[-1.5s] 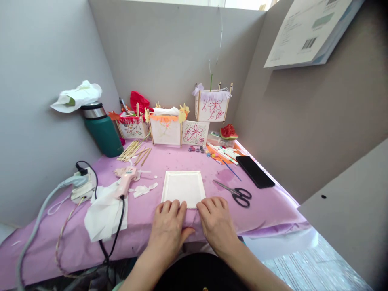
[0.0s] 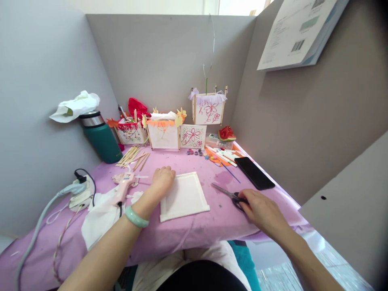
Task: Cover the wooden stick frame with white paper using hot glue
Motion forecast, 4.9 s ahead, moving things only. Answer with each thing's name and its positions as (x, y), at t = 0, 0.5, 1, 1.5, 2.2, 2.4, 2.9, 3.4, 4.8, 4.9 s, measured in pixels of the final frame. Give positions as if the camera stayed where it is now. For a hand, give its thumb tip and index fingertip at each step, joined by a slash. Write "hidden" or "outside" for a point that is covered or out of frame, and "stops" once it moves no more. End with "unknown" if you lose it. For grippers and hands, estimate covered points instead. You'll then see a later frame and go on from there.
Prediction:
black-handled scissors: (234, 197) (238, 216) (221, 238) (214, 239) (211, 242) (213, 243) (213, 241) (207, 235) (211, 228) (219, 209)
left hand: (176, 179)/(173, 175) (184, 207)/(188, 202) (189, 213)/(192, 219) (190, 213)/(193, 219) (190, 214)/(193, 218) (190, 213)/(193, 217) (190, 212)/(193, 217) (189, 212)/(193, 218) (181, 205)/(185, 209) (170, 206)/(174, 208)
right hand: (242, 201)/(240, 200) (245, 222)/(243, 219) (232, 253)/(219, 233) (226, 251)/(214, 237) (223, 255)/(213, 245) (225, 257)/(214, 245) (225, 257)/(214, 244) (218, 248)/(211, 239) (221, 236)/(214, 231) (228, 221)/(223, 213)

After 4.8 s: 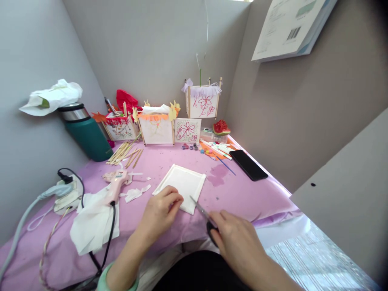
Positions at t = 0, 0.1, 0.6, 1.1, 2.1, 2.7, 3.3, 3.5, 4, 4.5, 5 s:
paper-covered wooden stick frame: (180, 188) (180, 187) (180, 187) (181, 187) (172, 195) stops
black-handled scissors: (209, 220) (217, 201) (223, 192) (223, 193) (236, 214) (221, 237) (218, 233) (218, 233) (213, 228) (211, 226) (209, 224)
left hand: (179, 200)/(183, 203) (167, 202)/(171, 203) (183, 222)/(194, 210) (185, 214)/(192, 213) (176, 214)/(182, 217) (191, 213)/(194, 217) (190, 212)/(193, 217) (189, 211)/(193, 216) stops
right hand: (219, 227)/(212, 223) (226, 212)/(220, 205) (231, 199)/(226, 195) (229, 198)/(226, 197) (245, 223)/(238, 216) (232, 253)/(220, 233) (232, 246)/(218, 231) (230, 245)/(217, 232) (223, 236)/(217, 233) (222, 233)/(216, 233) (218, 230)/(214, 229)

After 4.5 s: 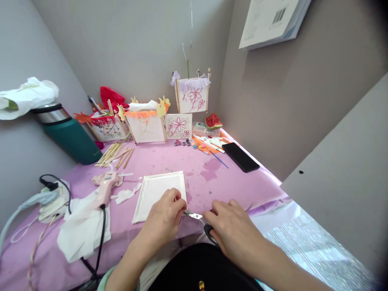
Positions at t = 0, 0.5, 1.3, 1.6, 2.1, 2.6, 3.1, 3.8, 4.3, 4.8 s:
black-handled scissors: (202, 221) (201, 220) (212, 194) (210, 191) stops
left hand: (181, 207)/(185, 213) (181, 206)/(186, 212) (169, 209)/(173, 208) (168, 226)/(177, 223) (178, 221)/(188, 212) (180, 216)/(188, 212) (180, 215)/(186, 213) (178, 216)/(186, 211) (178, 215)/(184, 211) (141, 220)/(146, 214)
right hand: (215, 227)/(208, 228) (211, 225)/(206, 224) (219, 200)/(213, 193) (216, 196)/(209, 186) (197, 220)/(188, 218) (196, 220)/(186, 215) (192, 211)/(193, 218) (195, 208)/(190, 213) (191, 216)/(183, 213) (196, 210)/(185, 207)

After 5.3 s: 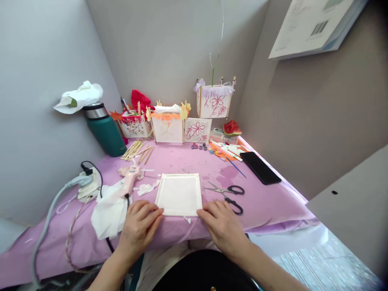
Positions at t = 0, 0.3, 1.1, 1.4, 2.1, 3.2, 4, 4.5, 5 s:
paper-covered wooden stick frame: (178, 194) (179, 195) (186, 190) stops
left hand: (159, 214)/(165, 211) (161, 215)/(166, 209) (174, 214)/(179, 212) (174, 214)/(180, 211) (188, 222)/(195, 223) (154, 175)/(155, 177) (134, 189)/(138, 192) (125, 183)/(129, 182) outside
right hand: (206, 216)/(198, 216) (215, 210)/(206, 201) (213, 208)/(208, 203) (212, 202)/(207, 202) (219, 196)/(214, 192) (216, 200)/(212, 196) (216, 200)/(211, 198) stops

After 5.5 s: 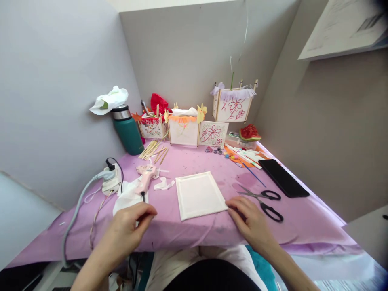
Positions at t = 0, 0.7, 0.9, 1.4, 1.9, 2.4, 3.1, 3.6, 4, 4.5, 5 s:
paper-covered wooden stick frame: (200, 195) (200, 195) (200, 195) (199, 194) (200, 194) (200, 194) (199, 195) (199, 194) (199, 192) (203, 180) (203, 162)
right hand: (231, 209)/(226, 205) (230, 209)/(226, 205) (231, 208)/(226, 205) (233, 208)/(226, 203) (232, 212)/(225, 208) (231, 212)/(224, 208) (231, 211)/(223, 208) (231, 211)/(224, 208) (231, 211)/(224, 205) (235, 206)/(233, 192) (229, 161)/(220, 163)

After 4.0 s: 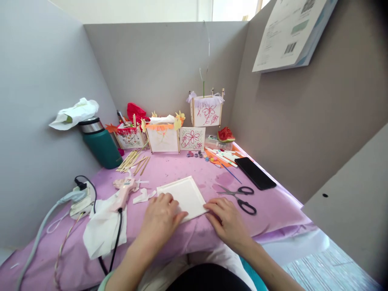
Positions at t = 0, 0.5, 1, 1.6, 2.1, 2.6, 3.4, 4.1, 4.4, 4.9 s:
paper-covered wooden stick frame: (181, 200) (181, 187) (183, 168) (184, 177) (184, 180) (187, 181) (184, 179) (186, 178) stops
left hand: (181, 211)/(175, 209) (171, 201)/(175, 199) (163, 165)/(166, 167) (172, 172)/(169, 169) (188, 185)/(187, 177) (173, 162)/(170, 160) (180, 164)/(177, 156) (176, 162)/(176, 162) (175, 161)/(176, 161) (170, 157)/(171, 164)
right hand: (210, 214)/(204, 209) (213, 208)/(211, 194) (206, 165)/(199, 167) (201, 175)/(199, 168) (192, 183)/(189, 180) (198, 166)/(200, 163) (189, 168)/(185, 157) (206, 159)/(200, 154) (207, 159)/(203, 152) (204, 166)/(203, 156)

